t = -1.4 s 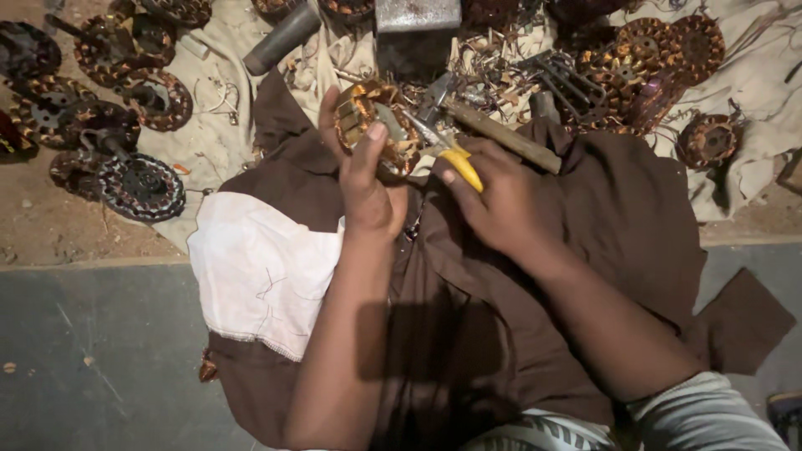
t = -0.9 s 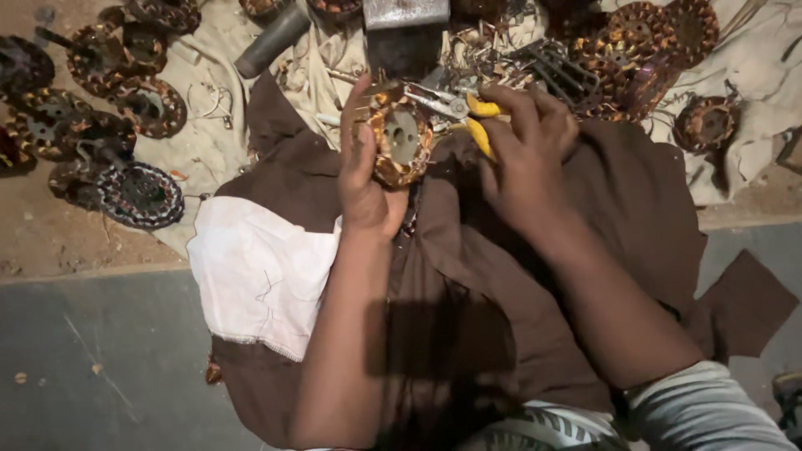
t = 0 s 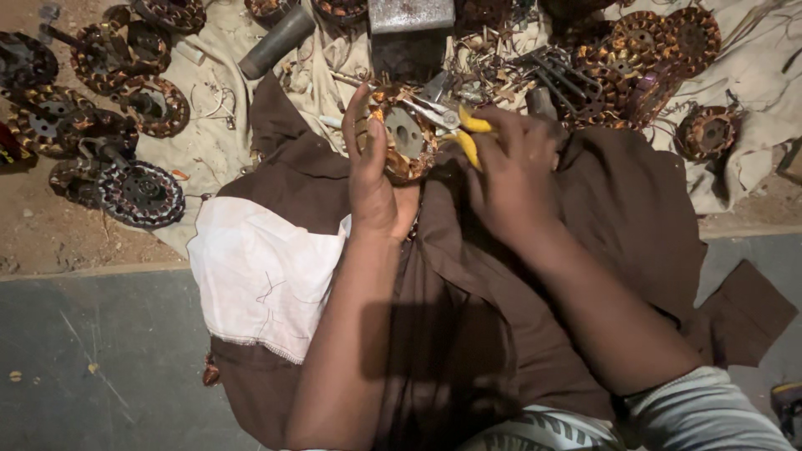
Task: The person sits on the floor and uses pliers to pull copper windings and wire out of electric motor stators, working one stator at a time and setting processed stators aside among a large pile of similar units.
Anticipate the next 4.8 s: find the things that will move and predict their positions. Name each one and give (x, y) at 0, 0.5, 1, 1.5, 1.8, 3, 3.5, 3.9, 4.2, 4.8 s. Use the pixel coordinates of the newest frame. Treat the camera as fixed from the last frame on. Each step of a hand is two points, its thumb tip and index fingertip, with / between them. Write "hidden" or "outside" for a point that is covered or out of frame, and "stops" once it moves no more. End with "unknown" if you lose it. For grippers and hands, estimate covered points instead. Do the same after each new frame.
copper-wound motor stator: (400, 134) (402, 141) (401, 143) (405, 145) (404, 142) (405, 142) (404, 143) (406, 146) (406, 148) (405, 155)
yellow-handled pliers: (452, 123) (474, 129) (460, 120) (461, 133) (463, 138) (462, 150) (465, 152) (460, 147) (461, 145) (451, 172)
left hand: (373, 121)/(363, 85) (362, 132)/(378, 92) (372, 135)/(369, 91) (370, 125)/(374, 93) (378, 134)/(373, 84) (391, 143)/(377, 88) (393, 143)/(381, 88) (396, 145)/(384, 89) (381, 145)/(384, 91) (381, 169)/(381, 97)
right hand: (471, 168)/(471, 131) (472, 148)/(461, 159) (475, 160)/(473, 124) (454, 157)/(474, 139) (460, 152)/(458, 162) (466, 179)/(459, 166) (473, 184)/(466, 173) (465, 177)/(465, 159) (459, 166)/(467, 158) (477, 188)/(445, 198)

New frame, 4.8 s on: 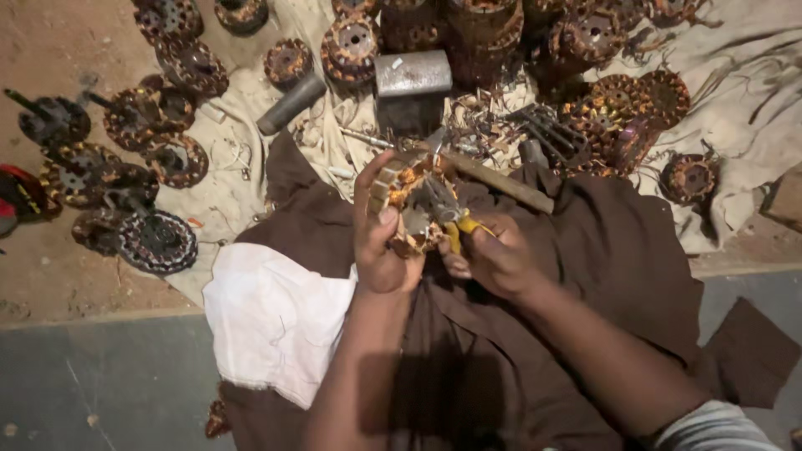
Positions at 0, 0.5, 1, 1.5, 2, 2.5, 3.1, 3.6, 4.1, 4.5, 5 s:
copper-wound motor stator: (412, 202) (444, 214) (413, 193) (418, 194) (383, 184) (384, 185) (392, 187) (397, 194) (390, 185) stops
yellow-handled pliers: (454, 217) (514, 299) (463, 167) (461, 183) (589, 137) (458, 176) (459, 190) (462, 250) (463, 189) (459, 191) (450, 196)
left hand: (391, 215)/(390, 151) (422, 219)/(433, 162) (382, 190)/(391, 142) (385, 181)/(387, 144) (354, 187)/(374, 152) (378, 185)/(343, 159) (394, 189)/(364, 141) (358, 200)/(376, 136) (378, 188)/(368, 141) (391, 189)/(357, 141) (411, 186)/(363, 143)
right hand: (479, 231)/(449, 241) (533, 281)/(507, 302) (479, 208)/(478, 172) (470, 208)/(471, 196) (603, 151)/(572, 153) (478, 214)/(473, 181) (463, 212)/(468, 203) (492, 233)/(468, 272) (479, 229)/(476, 199) (481, 235)/(483, 201) (463, 234)/(467, 199)

